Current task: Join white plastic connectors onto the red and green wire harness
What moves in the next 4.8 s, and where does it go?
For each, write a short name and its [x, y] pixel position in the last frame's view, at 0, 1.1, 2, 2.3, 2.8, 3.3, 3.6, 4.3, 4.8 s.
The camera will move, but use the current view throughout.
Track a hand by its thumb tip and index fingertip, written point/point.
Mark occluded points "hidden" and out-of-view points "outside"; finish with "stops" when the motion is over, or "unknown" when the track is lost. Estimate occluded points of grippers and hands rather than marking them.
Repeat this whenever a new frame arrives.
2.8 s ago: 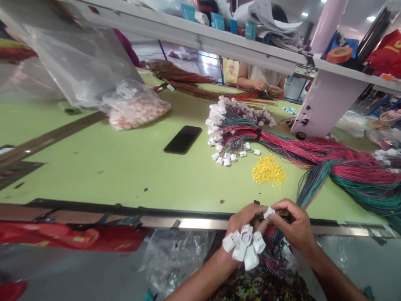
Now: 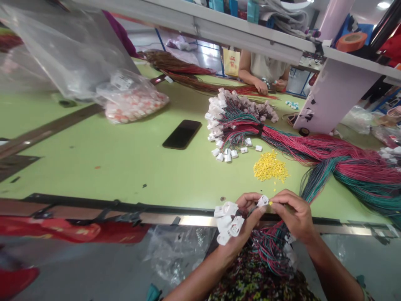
bunch of wired white connectors: [227, 222] [231, 236] [232, 235] [234, 240] [234, 241] [215, 217] [235, 218] [246, 223] [237, 233]
white wired connector: [263, 201] [265, 206] [266, 207] [265, 208] [265, 209] [295, 222] [291, 239] hidden hidden
left hand: [266, 206]/[262, 200] [265, 211]/[266, 203] [267, 211]/[266, 204] [265, 211]/[267, 207] [266, 213]/[268, 208] [249, 196]/[257, 201] [262, 198]/[266, 204] [274, 217]/[273, 216] [272, 216]/[268, 202]
right hand: [273, 204]/[268, 205] [271, 205]/[270, 209] [269, 206]/[270, 205] [269, 206]/[269, 204] [268, 206]/[271, 205] [292, 227]/[289, 224] [296, 263]/[295, 260] [271, 215]/[262, 208] [273, 208]/[269, 203]

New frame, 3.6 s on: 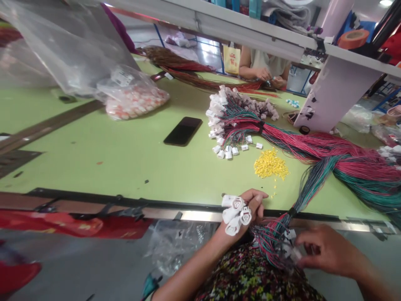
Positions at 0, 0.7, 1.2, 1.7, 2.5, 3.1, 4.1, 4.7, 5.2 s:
bunch of wired white connectors: [236, 214] [247, 219] [238, 229] [244, 232] [236, 221] [234, 222] [229, 219] stops
white wired connector: hidden [268, 207] [271, 201] [268, 201] [264, 198] stops
left hand: [262, 195]/[266, 200] [274, 213]/[273, 212] [272, 212]/[268, 199] [267, 206]/[268, 198] [267, 204]/[262, 199] stops
right hand: [295, 258]/[294, 254] [271, 211]/[262, 204] [273, 204]/[270, 199] [276, 199]/[272, 195] [269, 204]/[264, 193] [271, 202]/[266, 194] [272, 197]/[269, 199] stops

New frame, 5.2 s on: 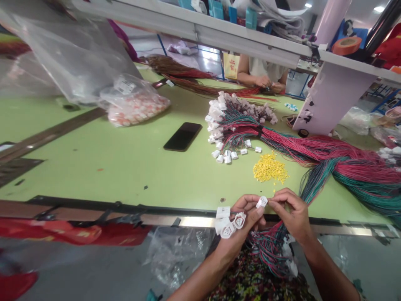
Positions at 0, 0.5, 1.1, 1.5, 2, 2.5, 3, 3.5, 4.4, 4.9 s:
bunch of wired white connectors: [229, 222] [229, 224] [230, 227] [232, 228] [232, 232] [232, 235] [235, 239] [226, 227] [253, 234] [240, 233]
white wired connector: [262, 202] [262, 204] [264, 205] [265, 205] [264, 208] [265, 209] [267, 211] [288, 219] hidden hidden
white wired connector: hidden hidden hidden hidden hidden hidden hidden hidden [264, 218] [275, 216]
left hand: [265, 207]/[261, 204] [265, 208]/[261, 205] [266, 210]/[261, 205] [266, 211]/[263, 204] [265, 212]/[263, 205] [266, 214]/[266, 208] [267, 215]/[268, 209] [261, 206]/[263, 201] [269, 222]/[269, 198] [272, 227]/[272, 215]
right hand: [271, 202]/[271, 205] [273, 201]/[271, 203] [272, 202]/[271, 203] [276, 205]/[273, 206] [274, 209]/[268, 210] [274, 210]/[267, 211] [271, 210]/[270, 208] [289, 226]/[286, 226] [265, 219]/[266, 213] [278, 221]/[275, 217]

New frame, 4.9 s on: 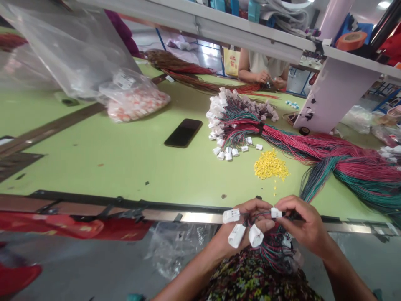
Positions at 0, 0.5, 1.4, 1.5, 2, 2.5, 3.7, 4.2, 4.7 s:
bunch of wired white connectors: [241, 229] [239, 223] [231, 210] [230, 211] [228, 221] [224, 225] [227, 227] [231, 212] hidden
white wired connector: [276, 213] [269, 213] [263, 201] [263, 201] [267, 204] [266, 208] [270, 208] hidden hidden
left hand: [272, 223]/[273, 212] [271, 215]/[272, 211] [264, 200]/[264, 203] [263, 201]/[264, 202] [266, 208]/[267, 204] [267, 214]/[266, 204] [271, 215]/[271, 207] [261, 192]/[264, 192] unknown
right hand: [279, 218]/[276, 214] [280, 203]/[278, 203] [272, 202]/[267, 205] [272, 202]/[267, 204] [277, 202]/[275, 204] [277, 210]/[271, 212] [272, 211]/[270, 208] [302, 261]/[303, 260] [262, 212]/[255, 205]

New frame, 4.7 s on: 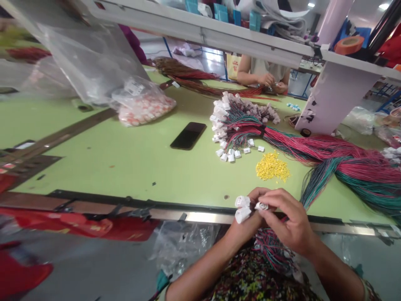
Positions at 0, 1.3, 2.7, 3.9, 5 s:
bunch of wired white connectors: hidden [225, 218] [229, 232] [231, 229] [247, 226]
white wired connector: [261, 207] [265, 200] [269, 206] [283, 206] hidden
small yellow insert: hidden [273, 197] [273, 207] hidden hidden
right hand: [264, 212]/[256, 205] [277, 200]/[270, 201] [276, 208]/[271, 207] [287, 211]/[283, 206] [268, 206]/[272, 201]

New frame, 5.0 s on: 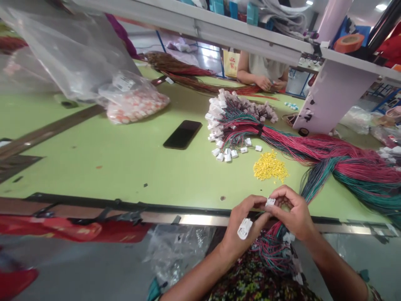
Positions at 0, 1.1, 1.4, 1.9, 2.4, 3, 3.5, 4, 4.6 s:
bunch of wired white connectors: [244, 228] [232, 214] [229, 213] [230, 213] [230, 214] [231, 217] [230, 217] [229, 218] [229, 223]
white wired connector: [270, 202] [263, 200] [263, 201] [264, 202] [264, 203] [265, 205] [265, 206] [265, 207] [266, 210]
small yellow insert: hidden hidden [271, 198] [271, 198] [271, 200] [273, 200] [273, 201] [272, 203] [273, 211]
right hand: [266, 207]/[270, 202] [273, 188]/[272, 190] [271, 201]/[273, 199] [272, 201]/[271, 202] [273, 202]/[272, 204] [273, 202]/[274, 206] [275, 203]/[271, 202] [276, 205]/[270, 205] [277, 212]/[272, 213]

